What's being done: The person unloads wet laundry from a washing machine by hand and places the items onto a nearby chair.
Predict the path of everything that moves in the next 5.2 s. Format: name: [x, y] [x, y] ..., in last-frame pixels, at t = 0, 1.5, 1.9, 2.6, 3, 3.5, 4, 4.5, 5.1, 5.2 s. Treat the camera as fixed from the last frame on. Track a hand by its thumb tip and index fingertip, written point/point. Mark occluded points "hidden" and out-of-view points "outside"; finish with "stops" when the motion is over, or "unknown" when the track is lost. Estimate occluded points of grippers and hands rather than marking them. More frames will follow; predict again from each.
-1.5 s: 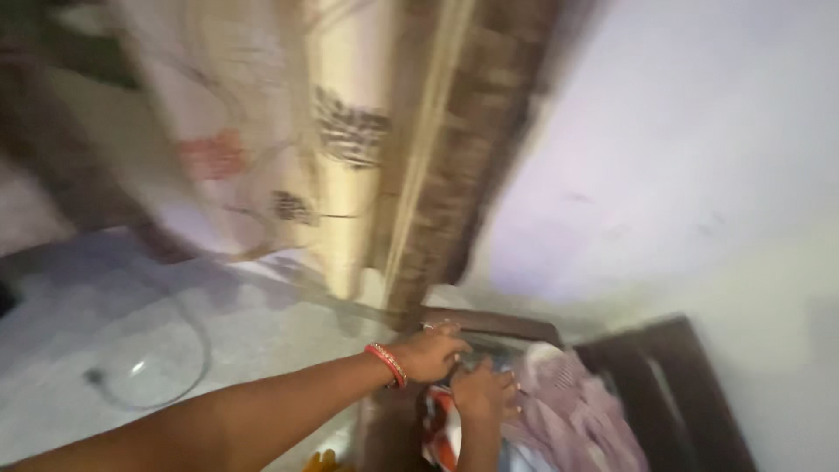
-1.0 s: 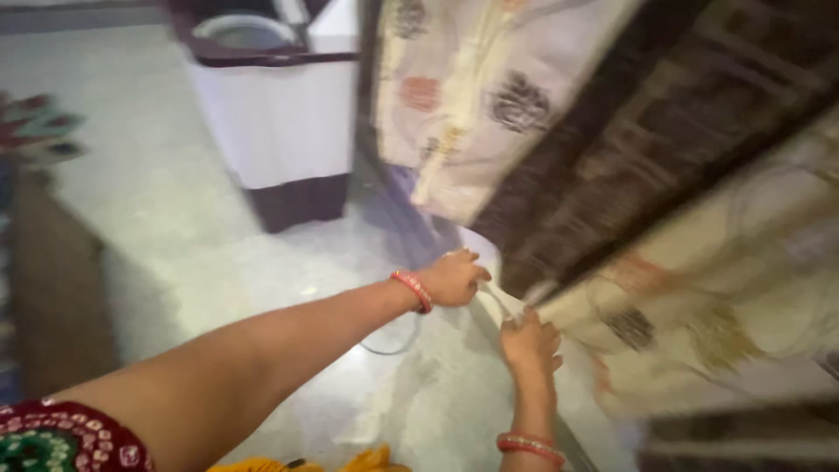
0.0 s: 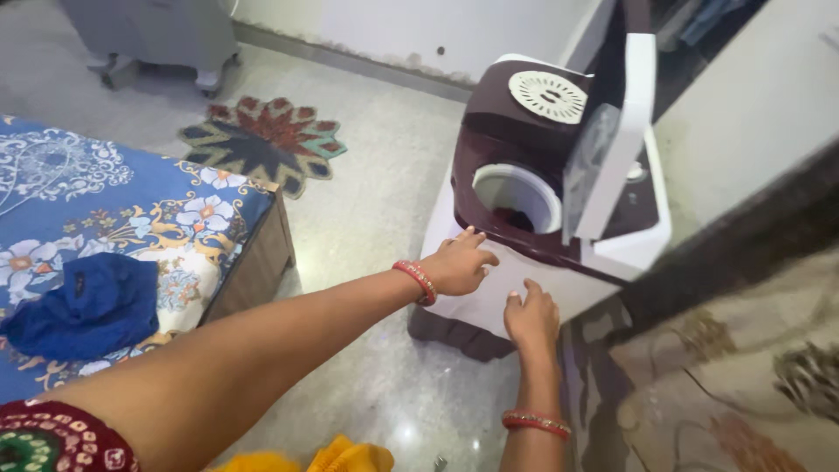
black garment with white piping: [511, 218] [526, 194] [525, 198] [524, 170] [527, 155] [532, 141] [534, 113] [525, 107] [531, 119] [531, 118]
left hand: [482, 276]/[496, 263] [508, 190]/[509, 192] [503, 201]/[506, 206] [524, 191]/[541, 172] [532, 157]/[541, 157] [529, 147]/[551, 140] [547, 127]/[537, 130] [567, 115]/[587, 103] [563, 82]/[580, 80] [563, 76]/[580, 71]
right hand: [514, 293]/[529, 279] [517, 229]/[516, 235] [507, 233]/[505, 239] [543, 175]/[540, 176] [532, 175]/[542, 176] [583, 163]/[586, 168] [566, 113]/[582, 106] [575, 121]/[585, 115] [520, 164]/[542, 174] [530, 166]/[548, 181]

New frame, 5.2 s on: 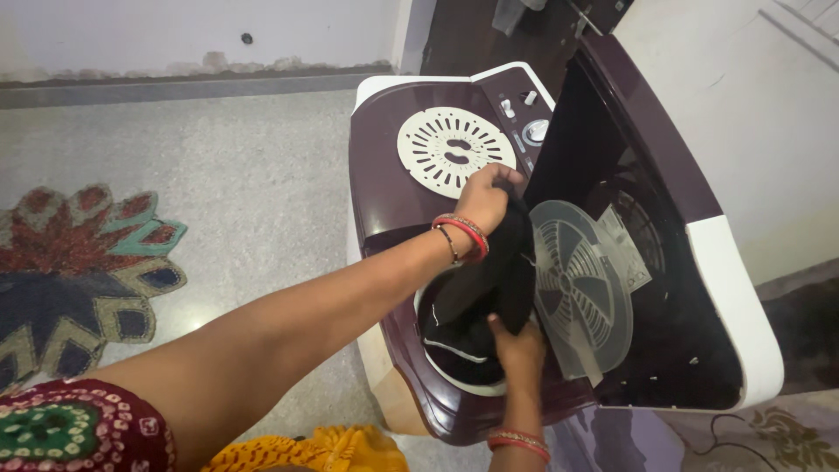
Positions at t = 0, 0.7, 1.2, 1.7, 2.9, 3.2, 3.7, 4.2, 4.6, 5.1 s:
black garment with white piping: [482, 288] [493, 297] [496, 298] [500, 300] [507, 282] [501, 285] [509, 269] [530, 252] [531, 269] [529, 297]
left hand: [496, 196]/[517, 181] [516, 263]/[541, 225] [531, 249]/[567, 234] [508, 292]/[543, 230] [523, 261]/[550, 206] [505, 301]/[542, 206] [527, 262]/[547, 228] [538, 242]/[551, 214] [542, 233]/[552, 218] [485, 338]/[466, 309]
right hand: [489, 315]/[514, 315] [548, 248]/[586, 223] [514, 273]/[574, 232] [552, 270]/[573, 264] [545, 245]/[572, 231] [548, 269]/[571, 228] [533, 257]/[565, 202] [470, 319]/[497, 307] [568, 306]/[582, 308] [591, 270]/[611, 257]

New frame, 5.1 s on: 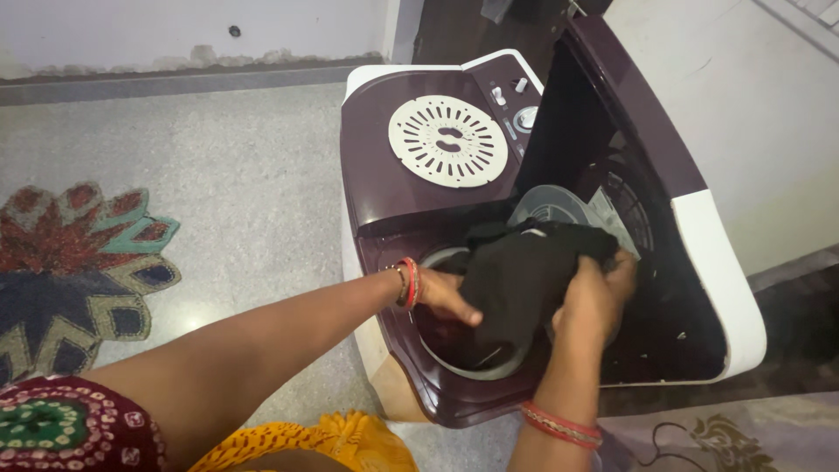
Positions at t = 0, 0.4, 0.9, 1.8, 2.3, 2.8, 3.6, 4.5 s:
black garment with white piping: [524, 282] [489, 268] [486, 297] [500, 286] [524, 276] [517, 257] [520, 266] [488, 297]
left hand: [481, 323]/[463, 297] [515, 297]/[499, 287] [530, 230]/[508, 255] [558, 235]/[551, 242] [547, 222]/[523, 212] [522, 232]/[526, 215] [531, 217]/[506, 242] [516, 251]/[493, 270]
right hand: [585, 253]/[604, 240] [538, 238]/[577, 212] [485, 307]/[542, 274] [527, 265]/[587, 235] [571, 248]/[580, 250] [568, 233]/[564, 243] [567, 274]/[592, 262] [505, 319]/[539, 290]

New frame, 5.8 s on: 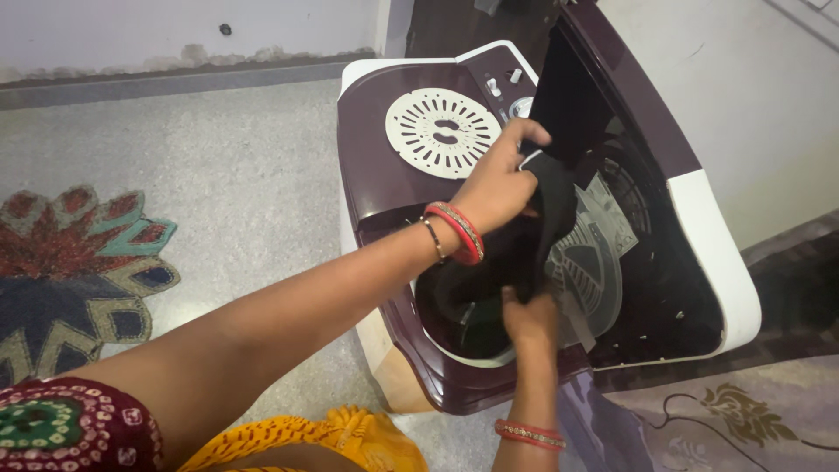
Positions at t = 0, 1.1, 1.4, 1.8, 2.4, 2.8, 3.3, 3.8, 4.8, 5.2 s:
black garment with white piping: [501, 260] [489, 266] [494, 267] [494, 286] [498, 274] [502, 278] [493, 281] [544, 269] [545, 263] [568, 232]
left hand: [529, 183]/[546, 148] [536, 208]/[540, 182] [509, 200]/[526, 178] [519, 282]/[560, 218] [524, 208]/[535, 184] [512, 224]/[518, 197] [522, 232]/[529, 208] [530, 325]/[550, 186] [587, 238]/[601, 149] [512, 314]/[526, 174]
right hand: [507, 290]/[534, 274] [485, 284]/[525, 268] [544, 290]/[564, 264] [567, 276]/[574, 239] [526, 295]/[561, 281] [563, 283]/[579, 290] [492, 298]/[542, 251] [567, 269]/[599, 245] [537, 243]/[578, 223] [587, 210]/[617, 187]

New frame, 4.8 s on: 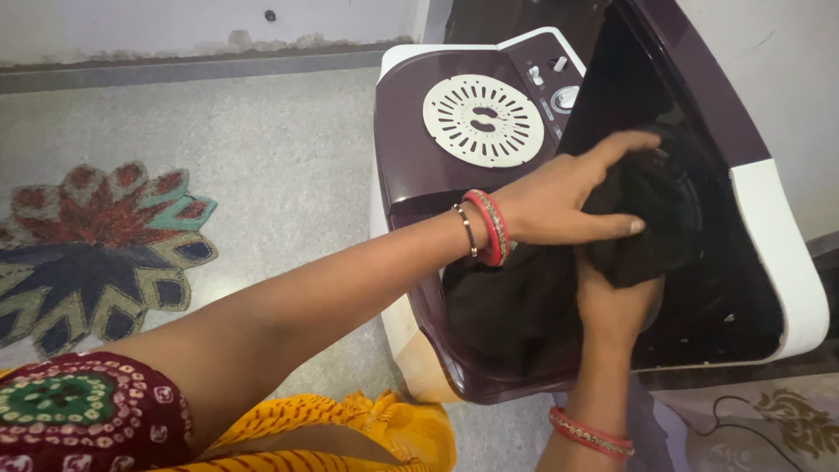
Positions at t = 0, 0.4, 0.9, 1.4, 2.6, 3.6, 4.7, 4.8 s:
black garment with white piping: [583, 256] [611, 224] [532, 199] [570, 202] [539, 248] [589, 219] [578, 211] [592, 214]
left hand: [633, 231]/[655, 137] [546, 305]/[570, 162] [576, 192]/[586, 180] [581, 94]/[595, 115] [618, 171]/[586, 204] [535, 285]/[482, 202] [579, 170]/[590, 154] [593, 179]/[607, 169]
right hand: [576, 235]/[622, 217] [635, 201]/[669, 179] [548, 263]/[601, 206] [603, 264]/[618, 231] [576, 252]/[646, 212] [668, 198]/[680, 134] [493, 257]/[577, 212] [511, 247]/[571, 212]

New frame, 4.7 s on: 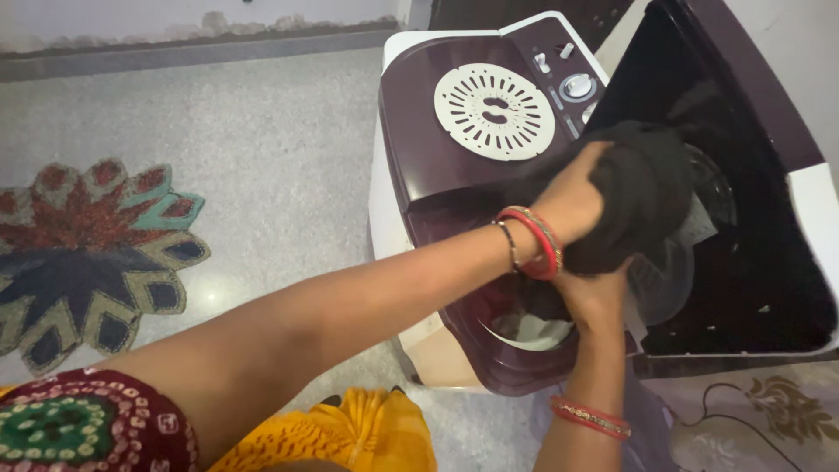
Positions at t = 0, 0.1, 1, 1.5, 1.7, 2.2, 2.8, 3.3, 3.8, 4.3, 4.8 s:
black garment with white piping: [616, 210] [631, 213] [642, 326] outside outside outside outside outside hidden hidden outside
left hand: [620, 170]/[627, 153] [634, 179]/[643, 167] [593, 354]/[611, 299] outside outside outside outside outside unknown
right hand: [531, 258]/[612, 210] [549, 247]/[607, 210] [610, 354]/[670, 312] outside outside outside outside unknown

